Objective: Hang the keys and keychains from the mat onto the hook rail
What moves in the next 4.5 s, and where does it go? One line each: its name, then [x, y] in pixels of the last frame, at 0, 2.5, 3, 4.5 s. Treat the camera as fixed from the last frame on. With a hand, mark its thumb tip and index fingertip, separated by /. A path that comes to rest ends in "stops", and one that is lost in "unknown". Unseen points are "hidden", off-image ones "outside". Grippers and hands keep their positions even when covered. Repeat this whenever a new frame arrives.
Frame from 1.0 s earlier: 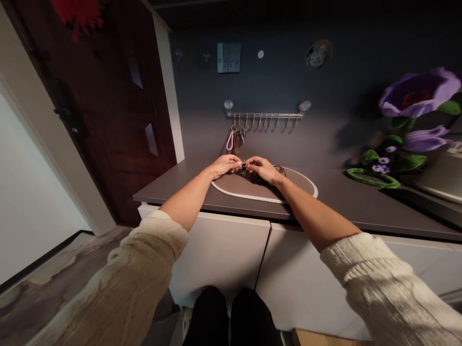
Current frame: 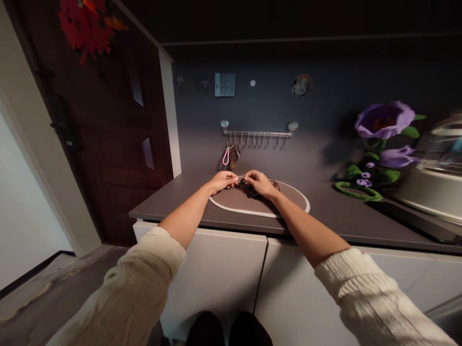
small black-headed key: [243, 181] [248, 150] stops
left hand: [240, 179]/[238, 181] [239, 182]/[239, 185] [248, 183]/[247, 181] [248, 186]/[245, 187]

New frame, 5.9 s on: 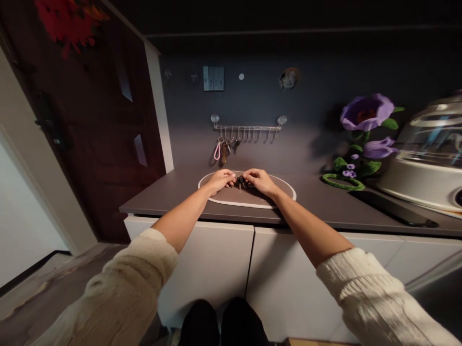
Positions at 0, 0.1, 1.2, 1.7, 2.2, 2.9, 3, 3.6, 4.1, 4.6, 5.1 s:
black-headed keys on a ring: [240, 181] [241, 179] [246, 138] [245, 142] stops
left hand: [237, 175]/[234, 178] [236, 173]/[234, 176] [234, 179]/[236, 183] [234, 179]/[236, 183] [234, 180]/[236, 184] [235, 181]/[237, 183] [237, 181]/[239, 182] [250, 182]/[252, 183] [249, 183]/[250, 184] [247, 176]/[247, 176] [248, 175]/[247, 175]
right hand: [243, 175]/[243, 177] [244, 174]/[244, 176] [250, 134]/[247, 137] [250, 140]/[247, 141] [250, 142]/[248, 145] [254, 157]/[252, 158] [256, 164]/[253, 164] [260, 177]/[256, 176] [259, 177]/[255, 175] [254, 178]/[250, 178] [251, 178]/[250, 180]

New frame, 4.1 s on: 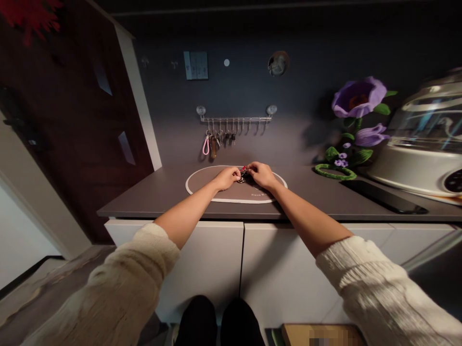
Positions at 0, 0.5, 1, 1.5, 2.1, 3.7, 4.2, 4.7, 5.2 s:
bunch of silver and black keys: [242, 178] [238, 174] [239, 174] [237, 173] [238, 168] [239, 140] stops
left hand: [240, 178]/[241, 178] [237, 170]/[237, 171] [238, 169]/[237, 169] [238, 167]/[238, 168] [241, 159]/[239, 159] [234, 159]/[234, 166] [240, 172]/[243, 173] [240, 175]/[242, 175] [238, 176]/[242, 176]
right hand: [249, 170]/[246, 169] [245, 172]/[241, 172] [241, 172]/[241, 174] [240, 171]/[241, 175] [242, 161]/[244, 164] [240, 130]/[240, 135] [250, 147]/[249, 149] [250, 167]/[249, 168] [250, 172]/[249, 169]

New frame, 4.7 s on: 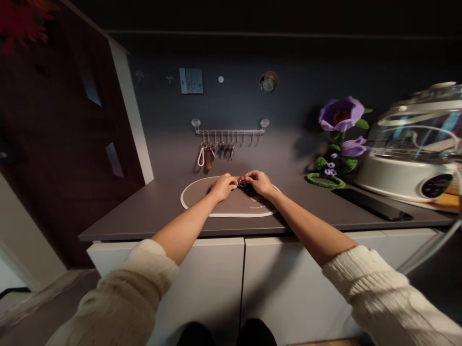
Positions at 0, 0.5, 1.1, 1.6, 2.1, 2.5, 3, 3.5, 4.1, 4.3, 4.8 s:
key with red strap and pale tag: [243, 180] [243, 180] [243, 181] [242, 180] [241, 180] [239, 180] [243, 180] [243, 173] [244, 167] stops
left hand: [236, 186]/[238, 186] [234, 187]/[238, 187] [233, 186]/[237, 184] [233, 186]/[236, 186] [233, 187]/[235, 185] [230, 184]/[235, 182] [233, 182]/[236, 179] [240, 182]/[239, 179] [243, 179]/[240, 180] [241, 177]/[241, 179] [231, 166]/[234, 167]
right hand: [245, 178]/[244, 179] [246, 183]/[244, 180] [253, 185]/[244, 188] [245, 187]/[244, 191] [242, 187]/[244, 191] [241, 183]/[242, 186] [246, 172]/[245, 177] [250, 164]/[250, 169] [253, 159]/[253, 162] [254, 158]/[254, 161] [257, 162]/[256, 163]

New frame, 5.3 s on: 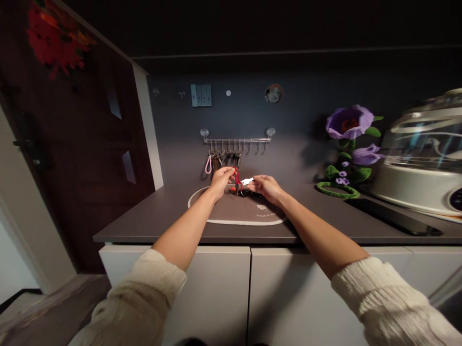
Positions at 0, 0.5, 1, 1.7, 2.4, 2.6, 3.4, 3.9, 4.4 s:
key with red strap and pale tag: [242, 181] [239, 184] [245, 186] [251, 165] [246, 158] stops
left hand: [234, 169]/[237, 171] [240, 169]/[241, 170] [240, 172]/[240, 172] [236, 180]/[236, 186] [233, 180]/[233, 186] [233, 180]/[232, 185] [232, 180]/[231, 186] [233, 182]/[233, 187] [235, 187]/[238, 190]
right hand: [252, 178]/[253, 179] [245, 178]/[243, 177] [242, 179]/[241, 180] [248, 156]/[248, 159] [246, 152]/[244, 153] [246, 154]/[245, 155] [245, 161]/[242, 160] [246, 165]/[243, 160] [247, 177]/[245, 176]

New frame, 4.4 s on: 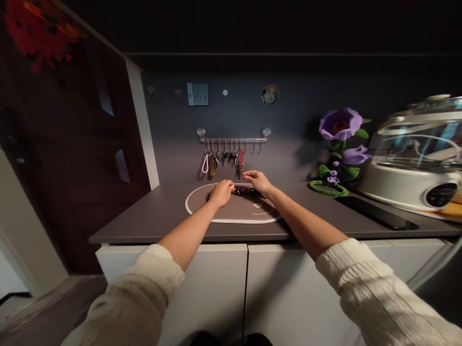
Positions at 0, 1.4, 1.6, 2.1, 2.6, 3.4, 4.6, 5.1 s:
large key ring with dark keys and fob: [245, 192] [243, 189] [242, 187] [242, 185] [240, 184] [246, 179] [249, 161] [249, 161]
left hand: [232, 186]/[234, 189] [234, 184]/[235, 187] [234, 181]/[236, 183] [237, 177]/[238, 179] [235, 177]/[237, 181] [234, 177]/[236, 180] [235, 182]/[237, 186] [234, 182]/[236, 186]
right hand: [244, 176]/[242, 175] [246, 183]/[244, 183] [246, 180]/[245, 180] [243, 175]/[244, 175] [242, 176]/[243, 177] [249, 172]/[250, 173] [249, 147]/[249, 152] [248, 150]/[250, 154]

